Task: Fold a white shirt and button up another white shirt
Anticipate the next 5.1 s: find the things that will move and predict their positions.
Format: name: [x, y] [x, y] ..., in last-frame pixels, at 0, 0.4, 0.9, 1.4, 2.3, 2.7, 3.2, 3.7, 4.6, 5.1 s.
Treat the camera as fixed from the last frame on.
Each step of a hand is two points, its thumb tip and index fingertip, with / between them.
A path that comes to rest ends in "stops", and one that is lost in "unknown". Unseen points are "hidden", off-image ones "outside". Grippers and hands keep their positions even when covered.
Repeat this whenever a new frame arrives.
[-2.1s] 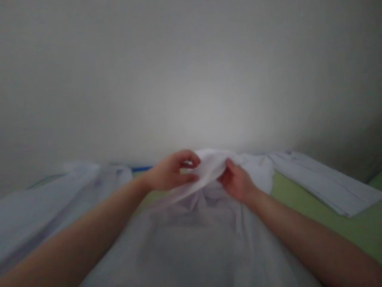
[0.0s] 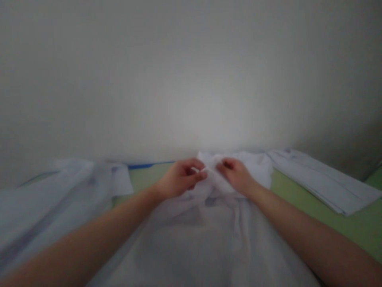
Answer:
left hand: [207, 175]/[204, 173] [211, 181]/[208, 188] [210, 183]/[210, 186] [205, 187]/[204, 190] [203, 189]/[205, 193] [209, 182]/[206, 189] [208, 183]/[206, 185] [210, 180]/[208, 184] [209, 188]/[207, 188] [205, 192]/[205, 195]
right hand: [217, 166]/[218, 172] [218, 164]/[220, 172] [213, 178]/[213, 182] [214, 186]/[210, 187] [210, 189]/[210, 189] [211, 185]/[211, 186] [209, 186]/[210, 186] [210, 184]/[210, 185] [212, 189]/[212, 188] [210, 194]/[211, 193]

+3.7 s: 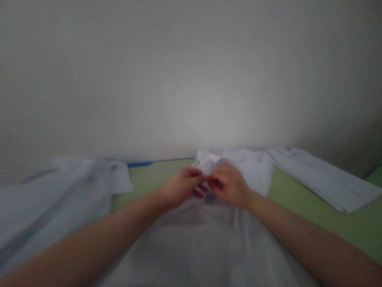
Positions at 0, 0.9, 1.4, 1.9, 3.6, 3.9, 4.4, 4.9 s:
white long-sleeved shirt: [206, 226] [206, 226] [205, 225] [205, 226] [202, 226] [200, 231] [209, 224] [216, 227]
left hand: [210, 179]/[208, 183] [209, 186]/[207, 187] [205, 191]/[205, 193] [212, 190]/[211, 191] [186, 155]/[190, 143] [203, 162]/[214, 151] [184, 173]/[186, 172] [161, 163]/[158, 160]
right hand: [210, 183]/[211, 184] [212, 188]/[212, 187] [209, 192]/[211, 192] unknown

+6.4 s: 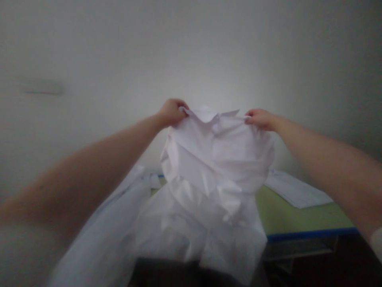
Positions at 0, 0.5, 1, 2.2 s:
white long-sleeved shirt: [212, 191] [217, 208] [217, 202] [219, 207]
left hand: [187, 118]/[187, 114] [192, 144]/[192, 143] [183, 141]/[187, 139] [192, 147]/[193, 145]
right hand: [245, 126]/[242, 124] [227, 170]/[226, 174] [226, 147]/[224, 145] [232, 149]/[226, 149]

